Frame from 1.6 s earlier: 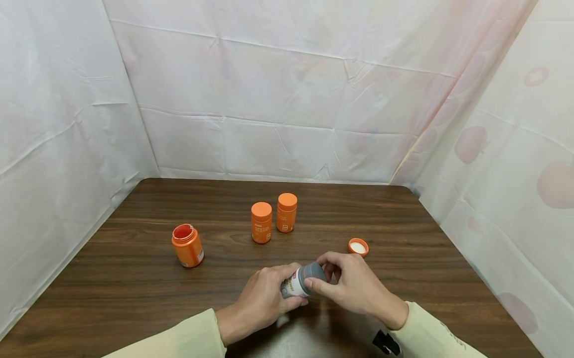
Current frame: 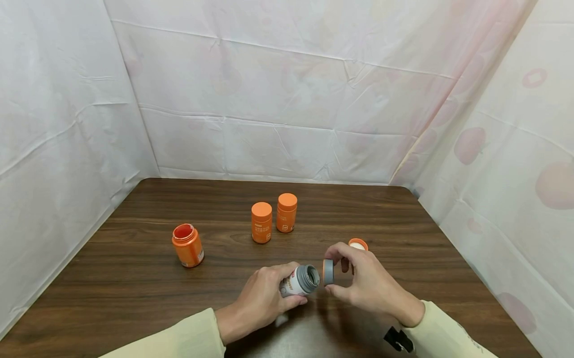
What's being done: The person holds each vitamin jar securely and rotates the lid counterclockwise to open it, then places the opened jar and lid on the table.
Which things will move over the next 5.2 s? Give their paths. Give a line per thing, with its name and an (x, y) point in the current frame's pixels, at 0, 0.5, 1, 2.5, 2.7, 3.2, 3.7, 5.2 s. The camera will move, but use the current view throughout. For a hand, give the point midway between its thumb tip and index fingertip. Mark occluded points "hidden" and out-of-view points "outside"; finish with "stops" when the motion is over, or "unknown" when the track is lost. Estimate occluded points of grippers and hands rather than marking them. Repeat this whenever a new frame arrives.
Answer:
gray vitamin jar with white label: (299, 281) (298, 281) (298, 281) (276, 267) (271, 265) (261, 262) (253, 261) (232, 233)
gray lid with orange interior: (327, 271) (331, 271) (334, 267) (360, 249) (364, 247) (374, 242) (381, 241) (382, 247)
left hand: (305, 292) (305, 291) (305, 292) (282, 271) (277, 270) (266, 266) (258, 265) (233, 234)
right hand: (326, 278) (330, 276) (333, 273) (362, 254) (367, 252) (376, 246) (382, 246) (385, 244)

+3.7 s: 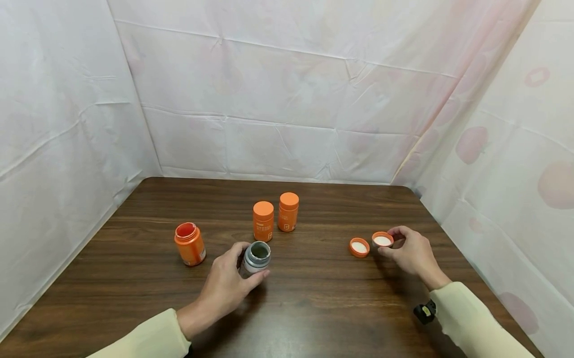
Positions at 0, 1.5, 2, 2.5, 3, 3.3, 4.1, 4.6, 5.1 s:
gray vitamin jar with white label: (256, 260) (234, 231) (233, 221) (230, 218) (225, 218) (222, 222) stops
left hand: (259, 264) (235, 233) (230, 221) (225, 218) (220, 216) (222, 210) (244, 206) (255, 215) (259, 219)
right hand: (384, 245) (386, 244) (381, 244) (369, 253) (366, 256) (365, 257) (355, 258) (347, 262) (342, 269)

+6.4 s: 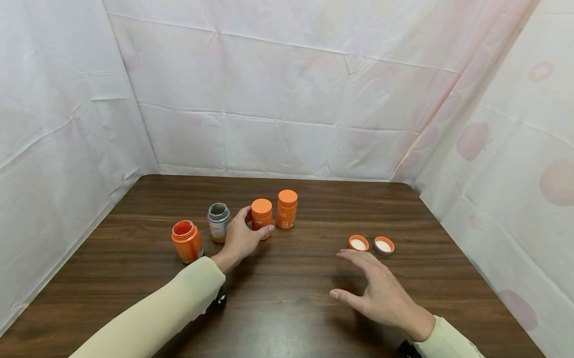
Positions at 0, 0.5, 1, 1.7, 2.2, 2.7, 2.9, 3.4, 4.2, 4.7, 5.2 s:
orange vitamin jar with orange lid: (262, 219) (260, 220) (262, 224) (265, 232) (267, 238) (271, 246) (273, 249) (279, 255) (292, 265) (298, 271) (298, 273)
left hand: (260, 217) (260, 218) (262, 221) (264, 230) (266, 237) (271, 245) (274, 248) (281, 255) (295, 269) (302, 275) (302, 277)

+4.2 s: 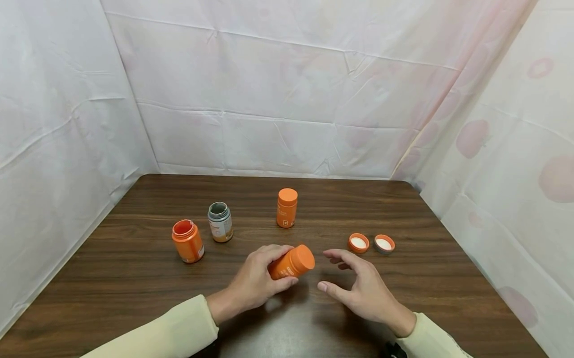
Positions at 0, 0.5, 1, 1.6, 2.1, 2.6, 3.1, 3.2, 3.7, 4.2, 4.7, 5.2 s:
orange vitamin jar with orange lid: (292, 264) (298, 269) stops
left hand: (296, 268) (302, 273) (303, 276) stops
right hand: (320, 272) (316, 271) (313, 271) (307, 271) stops

